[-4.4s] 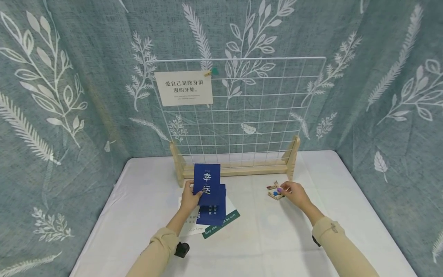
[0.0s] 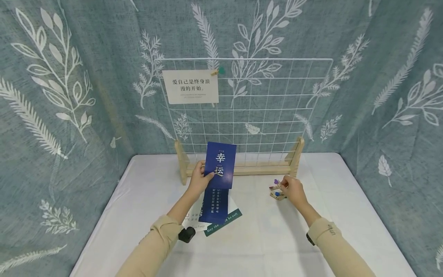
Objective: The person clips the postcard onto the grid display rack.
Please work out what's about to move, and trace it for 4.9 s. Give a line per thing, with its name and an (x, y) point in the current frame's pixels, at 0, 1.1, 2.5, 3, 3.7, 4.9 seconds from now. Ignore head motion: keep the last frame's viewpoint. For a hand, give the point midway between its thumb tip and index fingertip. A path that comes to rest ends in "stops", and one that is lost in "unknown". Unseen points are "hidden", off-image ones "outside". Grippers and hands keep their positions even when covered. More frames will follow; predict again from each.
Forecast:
navy postcard with two large gold characters: (220, 165) (229, 162) (232, 153) (234, 148) (236, 140) (240, 123)
wooden clip with purple heart: (278, 182) (277, 182) (278, 180) (277, 179) (275, 175) (271, 173)
left hand: (204, 167) (211, 163) (213, 153) (215, 148) (218, 141) (221, 126)
right hand: (272, 184) (265, 180) (265, 180) (264, 178) (262, 174) (259, 172)

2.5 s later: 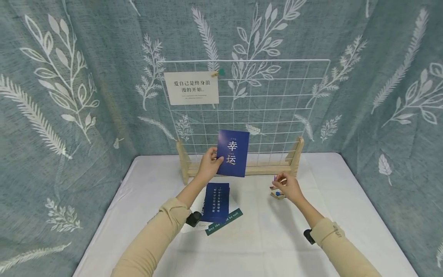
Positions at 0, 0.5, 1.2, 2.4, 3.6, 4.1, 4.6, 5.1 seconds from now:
navy postcard with two large gold characters: (232, 153) (234, 149) (237, 140) (240, 123) (246, 103) (247, 96) (249, 93) (253, 90)
wooden clip with purple heart: (278, 180) (277, 179) (275, 175) (271, 173) (263, 137) (268, 118) (271, 98) (279, 77)
left hand: (213, 154) (216, 149) (218, 142) (222, 127) (227, 108) (228, 102) (230, 98) (233, 96)
right hand: (265, 180) (264, 178) (262, 174) (258, 172) (256, 136) (259, 119) (264, 98) (272, 77)

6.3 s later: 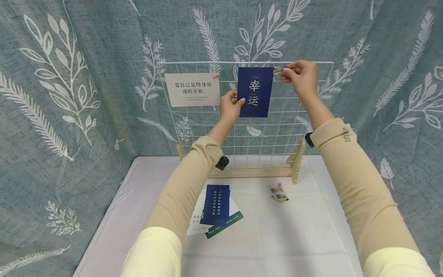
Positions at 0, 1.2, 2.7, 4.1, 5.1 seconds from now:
left hand: (234, 98) (234, 98) (228, 97) (225, 100) (219, 114)
right hand: (273, 72) (269, 74) (275, 73) (276, 80) (277, 96)

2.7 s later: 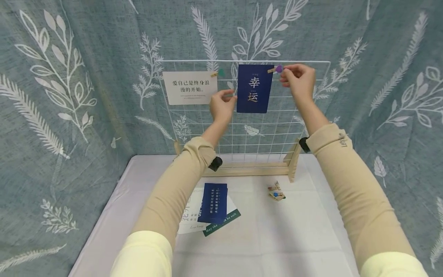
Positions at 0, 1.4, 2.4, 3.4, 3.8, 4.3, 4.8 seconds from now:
left hand: (226, 96) (223, 99) (217, 113) (208, 130) (202, 143) (192, 162) (183, 179)
right hand: (273, 72) (274, 80) (274, 95) (277, 121) (278, 134) (280, 150) (277, 161)

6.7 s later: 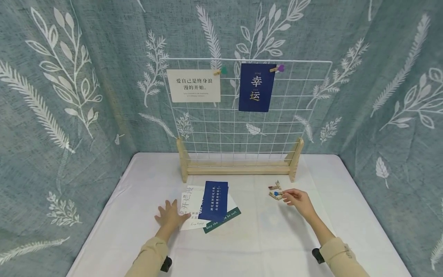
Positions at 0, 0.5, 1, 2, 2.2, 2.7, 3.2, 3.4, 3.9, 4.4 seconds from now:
white postcard with silver lettering: (190, 202) (187, 204) (186, 204) (186, 200) (187, 200) (185, 196) (185, 197) (187, 196) (186, 188) (188, 187)
left hand: (175, 205) (168, 208) (169, 210) (168, 211) (169, 210) (167, 203) (165, 198) (166, 196) (164, 189) (164, 188)
right hand: (273, 191) (274, 190) (274, 189) (273, 190) (274, 191) (276, 191) (277, 194) (278, 196) (275, 199) (273, 199)

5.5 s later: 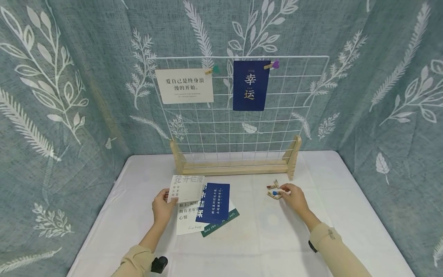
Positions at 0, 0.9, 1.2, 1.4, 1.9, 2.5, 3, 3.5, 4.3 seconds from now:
white postcard with silver lettering: (186, 189) (183, 192) (184, 193) (184, 192) (187, 195) (191, 194) (194, 191) (199, 188) (209, 183)
left hand: (168, 192) (164, 193) (166, 193) (166, 192) (169, 193) (171, 194) (175, 192) (180, 188) (190, 183)

